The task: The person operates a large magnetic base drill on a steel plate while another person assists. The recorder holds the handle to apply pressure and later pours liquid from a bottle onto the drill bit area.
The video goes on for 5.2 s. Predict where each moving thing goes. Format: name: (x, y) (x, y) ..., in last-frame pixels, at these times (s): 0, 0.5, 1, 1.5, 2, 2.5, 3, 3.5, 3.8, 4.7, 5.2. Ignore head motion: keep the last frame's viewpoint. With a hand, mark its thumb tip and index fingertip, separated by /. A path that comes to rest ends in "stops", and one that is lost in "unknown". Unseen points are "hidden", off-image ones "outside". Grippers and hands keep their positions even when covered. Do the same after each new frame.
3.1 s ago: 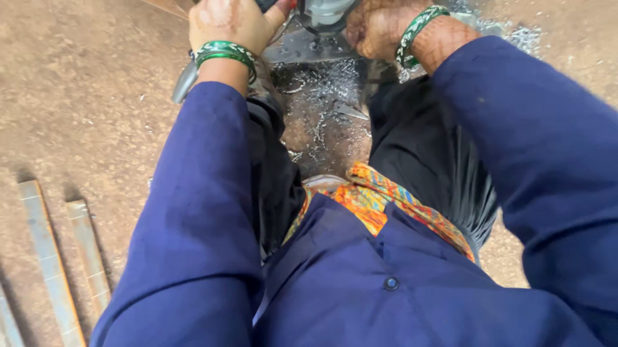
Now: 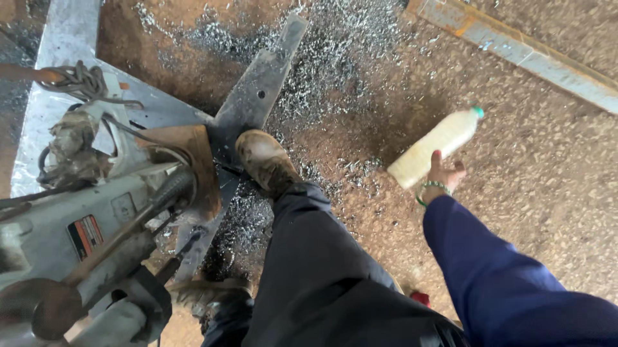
plastic bottle with green cap: (435, 147) (412, 160) (433, 121) outside (245, 248) (242, 244) (222, 266) (223, 254) (218, 257) (208, 260) (209, 265)
right hand: (432, 152)/(458, 159) (392, 164)/(407, 160) (445, 144)/(441, 99) outside/(210, 311) (276, 243)/(268, 211) (263, 226)/(267, 212) (243, 235)/(243, 220) (243, 220)/(252, 202) (240, 216)/(247, 191) (237, 207)/(240, 180) (241, 203)/(241, 178)

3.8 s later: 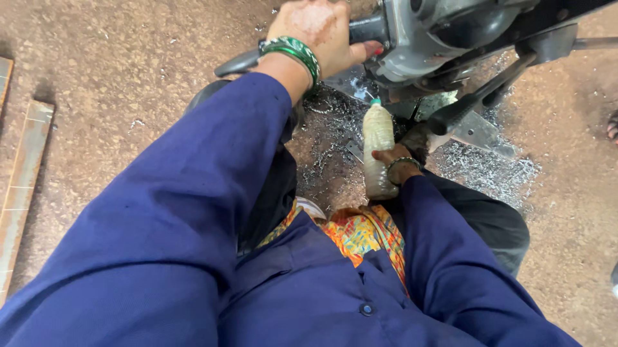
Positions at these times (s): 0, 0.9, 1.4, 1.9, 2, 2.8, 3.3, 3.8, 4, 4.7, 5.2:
plastic bottle with green cap: (379, 149) (378, 143) (379, 145) (380, 147) (386, 145) (579, 135) (523, 188) (498, 163) stops
drill's three-spoke feed handle: (547, 44) (547, 44) (547, 44) (547, 44) (547, 44) (547, 44) (547, 44) (547, 44) (547, 44) (553, 39) (529, 51)
left hand: (378, 51)/(335, 23) (381, 50)/(339, 22) (379, 51)/(336, 25) (376, 45)/(351, 12) (375, 44)/(358, 12) (373, 51)/(338, 27) (370, 55)/(331, 28) (367, 65)/(333, 35) (368, 59)/(326, 32) (370, 48)/(323, 27) (356, 65)/(323, 42)
right hand: (373, 153)/(385, 155) (373, 148)/(390, 147) (375, 150)/(389, 147) (373, 154)/(386, 152) (377, 152)/(385, 152) (552, 135)/(573, 143) (472, 182)/(508, 191) (474, 183)/(488, 181) (461, 195)/(466, 197) (449, 124)/(470, 96) (399, 128)/(410, 116)

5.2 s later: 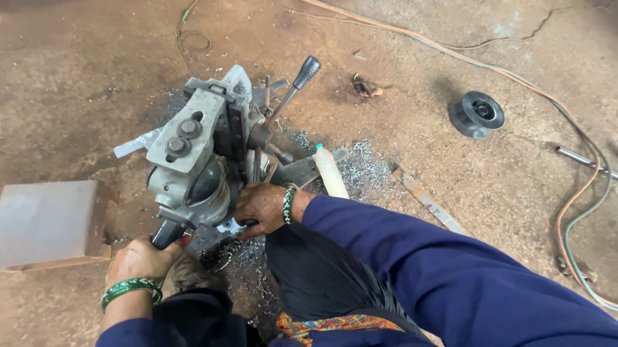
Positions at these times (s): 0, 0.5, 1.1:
right hand: (245, 241)/(246, 226) (234, 236)/(244, 225) (232, 237)/(237, 225)

